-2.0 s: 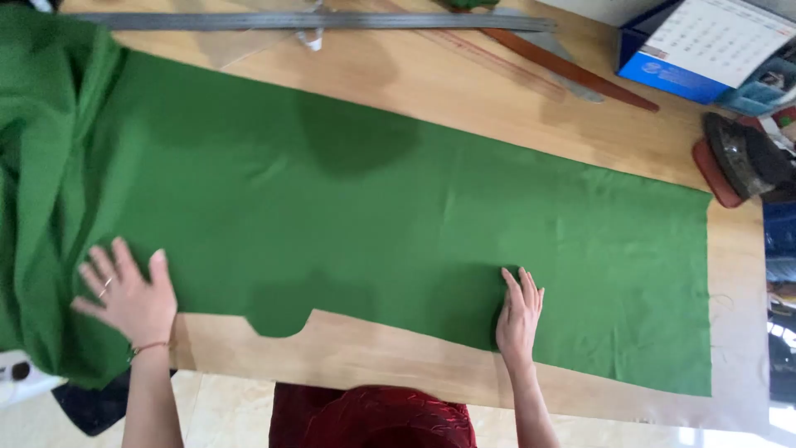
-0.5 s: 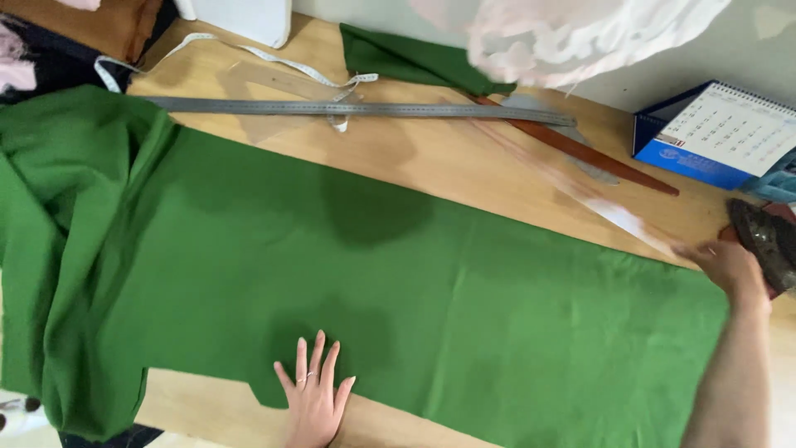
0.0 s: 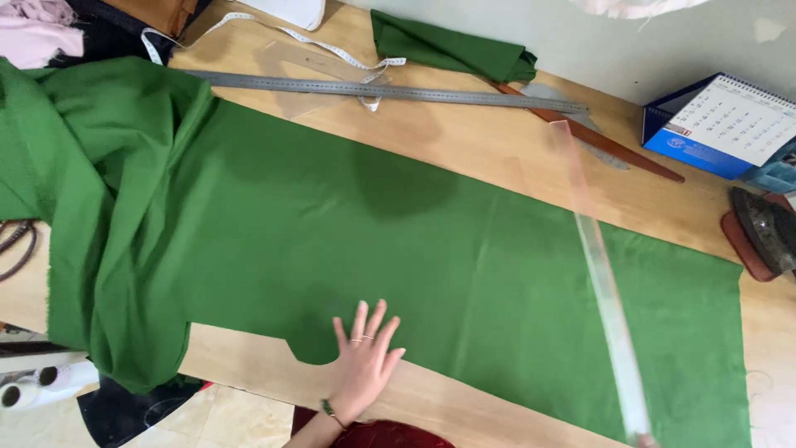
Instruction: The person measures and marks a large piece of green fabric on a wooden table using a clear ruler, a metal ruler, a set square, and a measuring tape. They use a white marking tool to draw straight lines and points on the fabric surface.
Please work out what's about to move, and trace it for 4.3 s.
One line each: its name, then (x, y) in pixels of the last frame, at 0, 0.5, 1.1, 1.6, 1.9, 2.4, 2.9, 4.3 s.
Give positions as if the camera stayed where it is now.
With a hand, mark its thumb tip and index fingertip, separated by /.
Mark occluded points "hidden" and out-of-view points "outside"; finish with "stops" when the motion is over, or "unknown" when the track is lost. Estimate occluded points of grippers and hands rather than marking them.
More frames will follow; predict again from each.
clear plastic ruler with red markings: (509, 235) (398, 307) (557, 339) (644, 372) (635, 361) (638, 360) (636, 359) outside
left hand: (404, 348)/(396, 319) (452, 358)/(463, 370) (549, 422)/(545, 405) (574, 445)/(571, 432) (570, 447)/(568, 437) (565, 447)/(562, 435) (563, 446)/(563, 433) (552, 423)/(551, 408)

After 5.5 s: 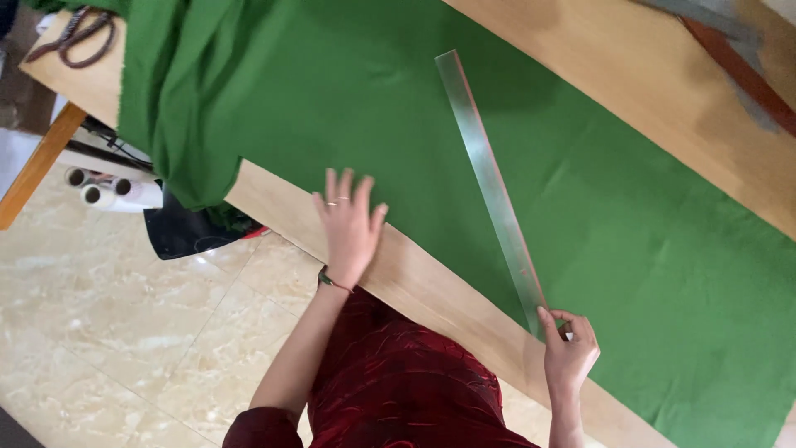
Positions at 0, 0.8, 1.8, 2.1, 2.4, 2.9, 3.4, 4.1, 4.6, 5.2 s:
clear plastic ruler with red markings: (501, 212) (431, 197) (645, 309) (591, 288) (565, 306) (656, 357) (701, 383) (642, 348) outside (736, 399)
white tailor's chalk: (568, 335) (508, 288) (630, 425) (593, 416) (576, 444) outside outside outside outside outside
left hand: (385, 202)/(370, 180) (278, 113)/(260, 92) (472, 203)/(474, 159) (499, 271)/(517, 229) (524, 296)/(542, 256) (570, 291)/(569, 247) (675, 410)/(706, 372) (625, 372)/(632, 345) (638, 391)/(658, 360) (727, 407)/(757, 391)
right hand: (542, 312)/(550, 317) (483, 272)/(492, 271) (627, 394)/(617, 405) (586, 384)/(580, 394) (567, 411)/(562, 425) outside outside (650, 446)/outside outside outside

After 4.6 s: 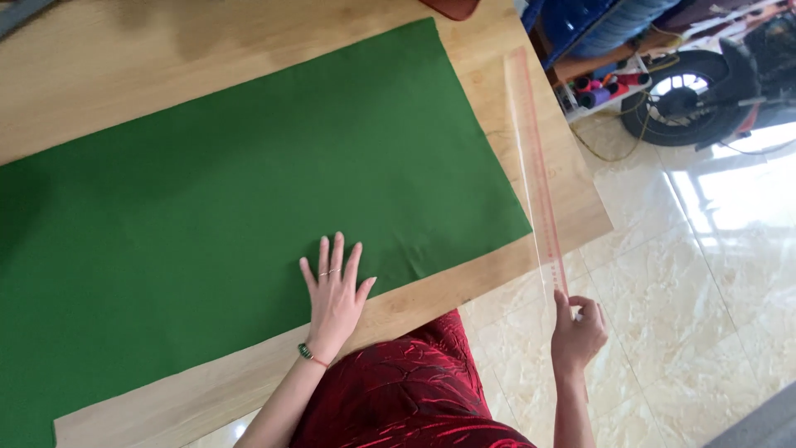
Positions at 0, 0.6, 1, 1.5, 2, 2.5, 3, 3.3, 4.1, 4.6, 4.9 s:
clear plastic ruler with red markings: (539, 199) (457, 186) (452, 184) (455, 190) (453, 181) stops
white tailor's chalk: (578, 316) (526, 284) (516, 277) (529, 268) (515, 248) (494, 233) (493, 237) (492, 236) (492, 232) (488, 233) (549, 249)
left hand: (374, 279)/(358, 244) (444, 208)/(442, 177) (451, 197)/(434, 160) (458, 195)/(435, 162) (472, 274)/(477, 253) (481, 297)/(480, 257) (484, 311)/(481, 261) (487, 319)/(485, 264) (476, 323)/(487, 264) stops
right hand: (561, 294)/(567, 306) (500, 269)/(504, 274) (492, 263)/(497, 263) (540, 252)/(523, 261) (506, 249)/(505, 242) (488, 234)/(489, 230) (490, 237)/(492, 233) (490, 237)/(492, 234) (488, 232)/(490, 229) (488, 232)/(487, 232) (546, 247)/(549, 251)

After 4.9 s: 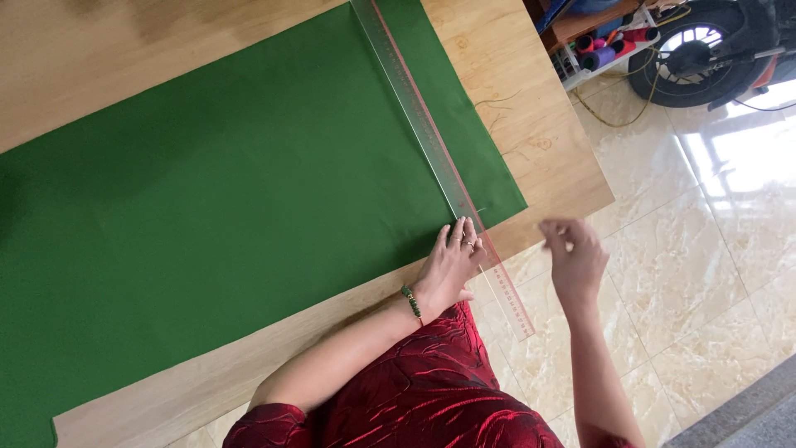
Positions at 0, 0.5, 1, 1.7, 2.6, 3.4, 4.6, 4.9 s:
clear plastic ruler with red markings: (442, 158) (438, 157) (440, 163) (438, 162) (348, 106) outside outside outside
white tailor's chalk: (545, 225) (503, 294) (495, 291) (491, 287) (407, 283) outside outside outside
left hand: (469, 299)/(477, 244) (477, 282)/(476, 241) (473, 276)/(477, 241) (474, 276)/(474, 246) (380, 236)/(394, 223) outside outside outside
right hand: (542, 223)/(545, 227) (503, 288)/(505, 290) (494, 284)/(496, 286) (489, 281)/(490, 282) (410, 284)/(408, 282) outside outside outside

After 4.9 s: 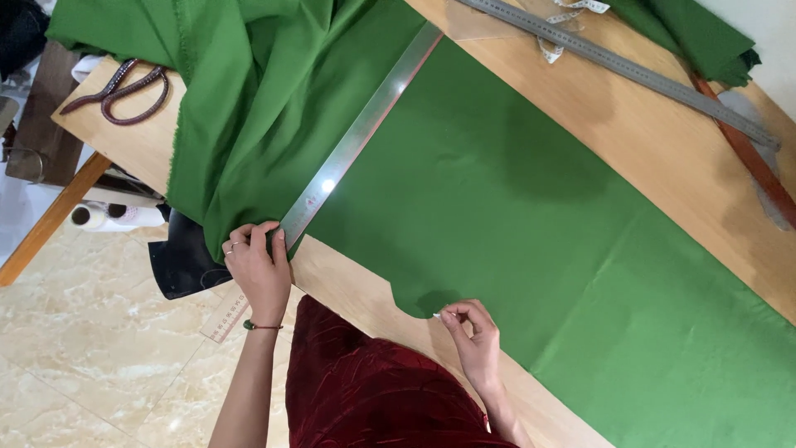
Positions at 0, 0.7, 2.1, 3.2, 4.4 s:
clear plastic ruler with red markings: (326, 183) (333, 175) (331, 185) (510, 204) (510, 204)
long metal ruler: (609, 60) (609, 60) (609, 60) (552, 45) (551, 225)
white tailor's chalk: (439, 315) (382, 270) (431, 287) (581, 82) (760, 423)
left hand: (278, 231)/(274, 226) (282, 231)/(281, 229) (281, 275)/(254, 278) (447, 296)/(449, 279) (442, 298)/(435, 274)
right hand: (443, 315)/(442, 314) (386, 271)/(385, 266) (428, 292)/(431, 290) (585, 79)/(589, 93) (761, 428)/(770, 429)

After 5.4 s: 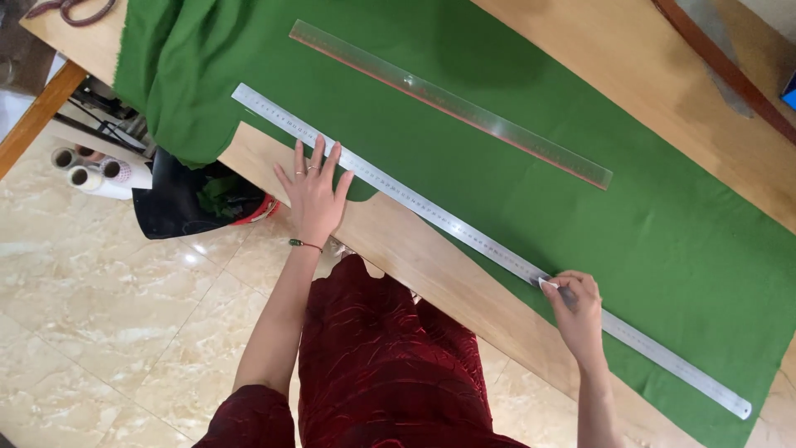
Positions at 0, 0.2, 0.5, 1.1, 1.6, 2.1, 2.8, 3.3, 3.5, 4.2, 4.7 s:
long metal ruler: (479, 241) (494, 242) (515, 234) (558, 278) (554, 279) (546, 274) (485, 255) (474, 253) (477, 253) (536, 272) (543, 278)
white tailor's chalk: (547, 285) (563, 293) (585, 314) (602, 336) (602, 340) (590, 338) (472, 314) (473, 310) (475, 309) (567, 333) (571, 337)
right hand: (544, 285)/(550, 287) (560, 293)/(567, 298) (585, 312)/(585, 307) (602, 337)/(596, 337) (603, 340)/(598, 340) (589, 337)/(590, 332) (464, 312)/(468, 312) (469, 307)/(472, 311) (470, 307)/(473, 310) (565, 334)/(559, 333) (572, 338)/(566, 336)

